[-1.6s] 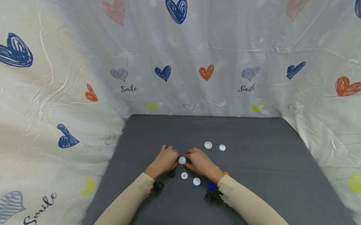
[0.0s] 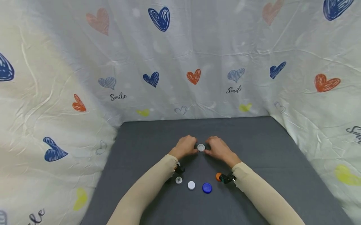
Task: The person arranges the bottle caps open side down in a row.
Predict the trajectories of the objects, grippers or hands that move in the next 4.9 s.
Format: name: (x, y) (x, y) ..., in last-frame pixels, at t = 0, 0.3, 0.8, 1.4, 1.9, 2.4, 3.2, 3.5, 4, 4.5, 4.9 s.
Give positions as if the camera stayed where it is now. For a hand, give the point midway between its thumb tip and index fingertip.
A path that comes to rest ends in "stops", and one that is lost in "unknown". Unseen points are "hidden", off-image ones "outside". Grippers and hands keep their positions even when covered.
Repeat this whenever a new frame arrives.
large white bottle cap: (201, 148) (201, 148) (201, 147) (199, 145) (196, 146) (193, 148) (190, 155) (190, 155) (191, 153) (190, 154) (188, 150)
left hand: (196, 148) (197, 150) (197, 150) (197, 145) (194, 146) (190, 149) (187, 156) (187, 156) (186, 155) (185, 155) (184, 153)
right hand: (204, 148) (203, 149) (203, 149) (201, 146) (198, 147) (194, 149) (191, 156) (191, 156) (191, 155) (190, 155) (191, 152)

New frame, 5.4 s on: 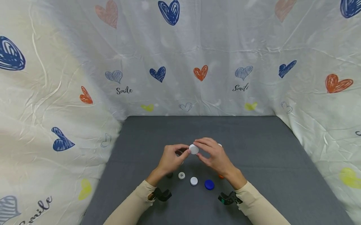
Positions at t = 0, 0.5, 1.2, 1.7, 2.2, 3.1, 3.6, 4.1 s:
large white bottle cap: (193, 149) (195, 149) (196, 150) (194, 157) (192, 161) stops
left hand: (190, 150) (190, 150) (192, 151) (190, 157) (188, 162) (188, 159) (200, 147) (212, 143)
right hand: (194, 150) (195, 150) (195, 152) (193, 157) (192, 162) (196, 159) (212, 148) (219, 146)

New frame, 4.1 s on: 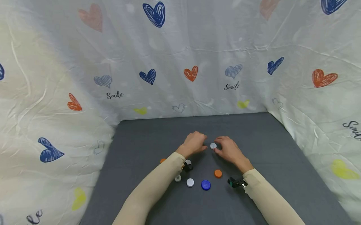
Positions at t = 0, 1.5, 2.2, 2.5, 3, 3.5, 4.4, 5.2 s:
white bottle cap with green logo: (213, 146) (212, 146) (207, 145) (202, 146) (198, 152) stops
left hand: (206, 143) (209, 147) (205, 145) (201, 147) (196, 153) stops
right hand: (213, 146) (212, 147) (207, 146) (203, 148) (198, 153) stops

